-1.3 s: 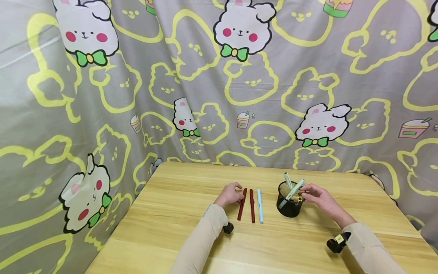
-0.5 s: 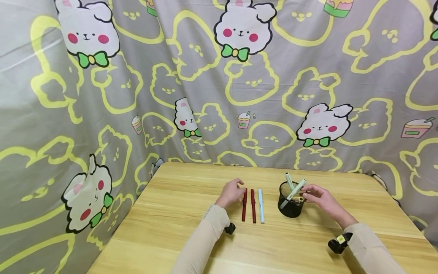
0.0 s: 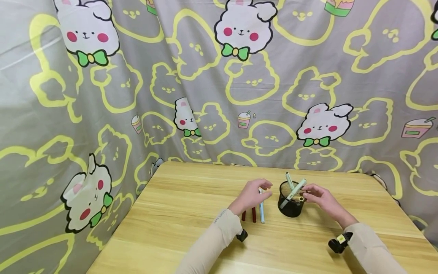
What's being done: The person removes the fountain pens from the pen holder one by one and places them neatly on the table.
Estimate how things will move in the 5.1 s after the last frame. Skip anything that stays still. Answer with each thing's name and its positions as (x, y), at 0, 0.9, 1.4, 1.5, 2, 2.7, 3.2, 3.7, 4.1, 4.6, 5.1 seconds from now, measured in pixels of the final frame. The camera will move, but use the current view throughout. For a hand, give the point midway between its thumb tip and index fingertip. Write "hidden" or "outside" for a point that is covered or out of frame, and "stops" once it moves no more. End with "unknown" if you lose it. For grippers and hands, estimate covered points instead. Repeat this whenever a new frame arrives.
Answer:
yellow fountain pen: (296, 199) (296, 199) (298, 199) (297, 198) (297, 199) (292, 195) (290, 195) (287, 187) (284, 182) (273, 173) (249, 175)
left hand: (274, 190) (297, 201) (302, 202) (302, 201) (305, 203) (298, 197) (294, 190) (288, 180) (283, 172) (270, 161) (246, 162)

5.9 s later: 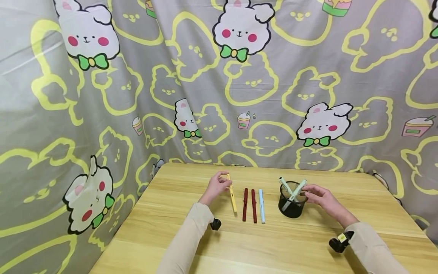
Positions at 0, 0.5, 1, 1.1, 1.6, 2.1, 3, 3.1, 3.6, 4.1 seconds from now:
yellow fountain pen: (232, 194) (232, 198) (236, 199) (236, 200) (238, 202) stops
left hand: (231, 179) (233, 184) (239, 187) (239, 188) (243, 191) stops

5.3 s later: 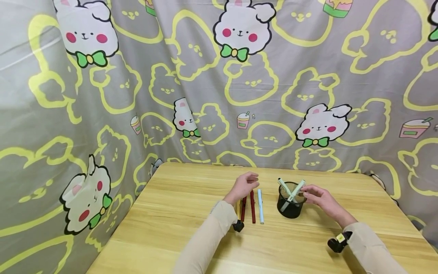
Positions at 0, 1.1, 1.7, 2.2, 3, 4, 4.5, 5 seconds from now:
pale green fountain pen: (287, 191) (287, 191) (288, 191) (283, 189) (272, 172) (230, 187) (225, 193) (227, 196)
left hand: (260, 181) (285, 182) (287, 183) (285, 175) (265, 156) (228, 170) (226, 177) (228, 183)

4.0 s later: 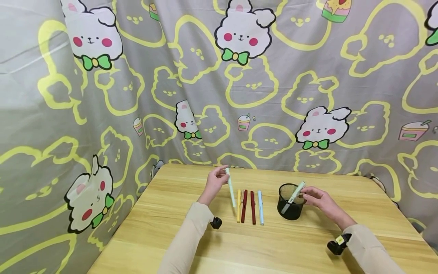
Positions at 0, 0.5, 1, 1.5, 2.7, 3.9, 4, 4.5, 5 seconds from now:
pale green fountain pen: (231, 188) (225, 194) (228, 198) (232, 200) (234, 205) stops
left hand: (229, 172) (227, 179) (229, 184) (232, 186) (235, 194) stops

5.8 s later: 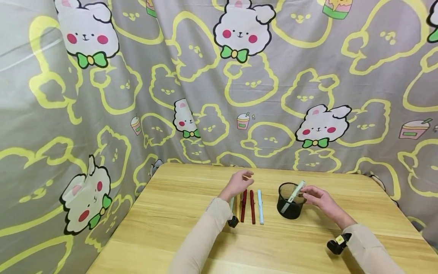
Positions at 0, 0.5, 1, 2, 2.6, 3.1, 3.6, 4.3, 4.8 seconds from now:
pale green fountain pen: (293, 196) (293, 196) (293, 196) (293, 196) (290, 197) (286, 196) (286, 198) (284, 185) (276, 176)
left hand: (256, 177) (285, 176) (297, 180) (304, 183) (300, 184) (291, 183) (291, 187) (286, 174) (274, 162)

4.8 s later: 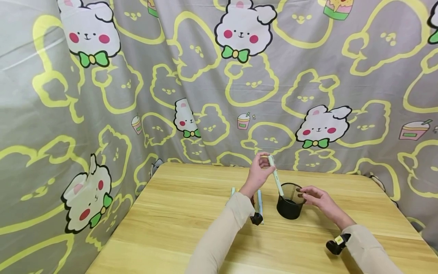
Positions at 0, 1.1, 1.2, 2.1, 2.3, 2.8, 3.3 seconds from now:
pale green fountain pen: (276, 176) (227, 189) (226, 191) (224, 199) stops
left hand: (274, 162) (228, 175) (227, 177) (225, 187) (226, 188) (226, 190) (228, 191)

